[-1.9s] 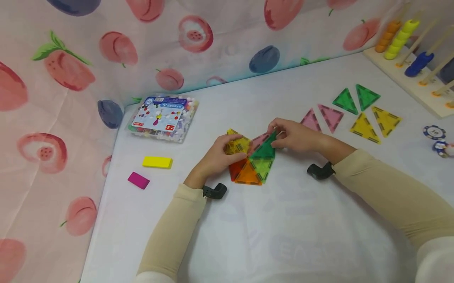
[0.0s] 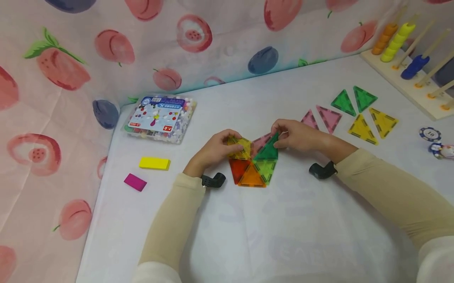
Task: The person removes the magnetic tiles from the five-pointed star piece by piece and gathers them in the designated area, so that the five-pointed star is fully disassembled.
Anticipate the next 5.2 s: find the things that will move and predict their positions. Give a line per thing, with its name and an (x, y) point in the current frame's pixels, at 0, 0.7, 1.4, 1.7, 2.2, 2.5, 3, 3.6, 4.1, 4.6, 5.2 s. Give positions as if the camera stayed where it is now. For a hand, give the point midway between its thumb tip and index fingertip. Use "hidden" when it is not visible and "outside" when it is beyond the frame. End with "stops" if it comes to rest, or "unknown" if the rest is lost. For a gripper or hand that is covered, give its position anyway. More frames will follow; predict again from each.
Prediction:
dark green right-triangle tile: (269, 151) (297, 142) (352, 152) (351, 154) (353, 146) (349, 146) stops
pink right-triangle tile: (260, 143) (260, 143) (260, 143) (260, 143) (260, 143) (260, 143) (259, 140) (259, 139) (261, 144) (266, 140) (276, 129)
right hand: (275, 140) (300, 130) (343, 148) (343, 149) (345, 138) (308, 141) (266, 147) (259, 146) (263, 142) (266, 137) (281, 135)

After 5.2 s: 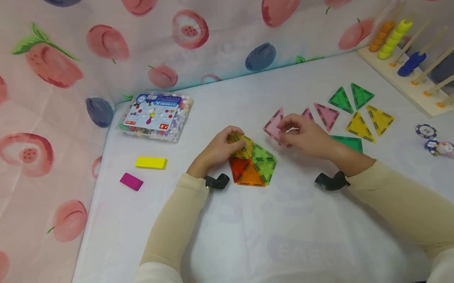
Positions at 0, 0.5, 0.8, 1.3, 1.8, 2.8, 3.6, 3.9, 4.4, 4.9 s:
pink right-triangle tile: (275, 127) (324, 159) stops
yellow right-triangle tile: (246, 143) (246, 143) (246, 143) (246, 143) (245, 144) (254, 140) (261, 137) (273, 121) (272, 108) (272, 108)
yellow right-triangle tile: (240, 149) (242, 148) (240, 145) (238, 144) (237, 145) (244, 143) (245, 142) (245, 140) (242, 139) (240, 137)
orange triangle tile: (251, 176) (251, 176) (251, 176) (251, 176) (251, 177) (233, 171) stops
light green triangle tile: (265, 170) (265, 170) (265, 170) (265, 170) (267, 171) (248, 177) stops
light green triangle tile: (262, 154) (262, 154) (262, 154) (262, 154) (263, 155) (257, 164) stops
left hand: (245, 139) (246, 138) (245, 135) (236, 142) (242, 147) (248, 144) (248, 146) (247, 146) (245, 146) (241, 140)
right hand: (280, 134) (330, 162) (333, 156) (271, 143) (245, 137) (255, 138) (264, 131) (274, 110) (269, 95) (254, 137)

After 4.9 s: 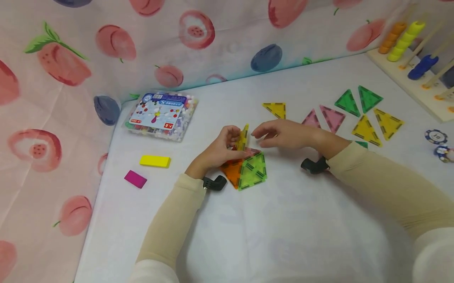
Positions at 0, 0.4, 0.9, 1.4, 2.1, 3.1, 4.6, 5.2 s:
yellow right-triangle tile: (243, 138) (243, 142) (243, 145) (243, 145) (262, 122) stops
red triangle tile: hidden hidden (233, 154) (233, 154) (233, 154) (238, 164) (236, 163) (232, 156)
orange triangle tile: (233, 172) (233, 172) (233, 172) (233, 172) (233, 172) (241, 183) (239, 186) (239, 186)
light green triangle tile: (248, 178) (248, 178) (248, 178) (248, 178) (248, 178) (258, 184) (255, 191) (255, 191)
light green triangle tile: (258, 165) (258, 165) (258, 165) (258, 165) (258, 165) (263, 168) (285, 151) (293, 145)
right hand: (258, 139) (249, 141) (247, 142) (246, 140) (262, 120) (268, 160) (275, 152) (258, 161)

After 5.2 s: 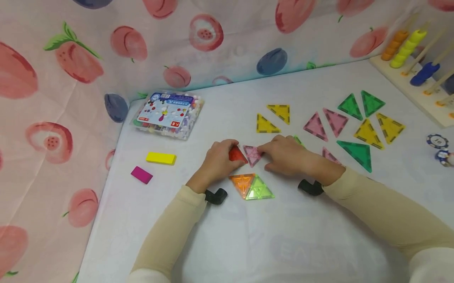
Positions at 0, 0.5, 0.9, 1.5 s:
red triangle tile: (236, 155) (235, 142) stops
small pink triangle tile: (252, 154) (267, 145) stops
left hand: (242, 153) (240, 141) (238, 166) (249, 183)
right hand: (262, 160) (274, 151) (273, 171) (268, 196)

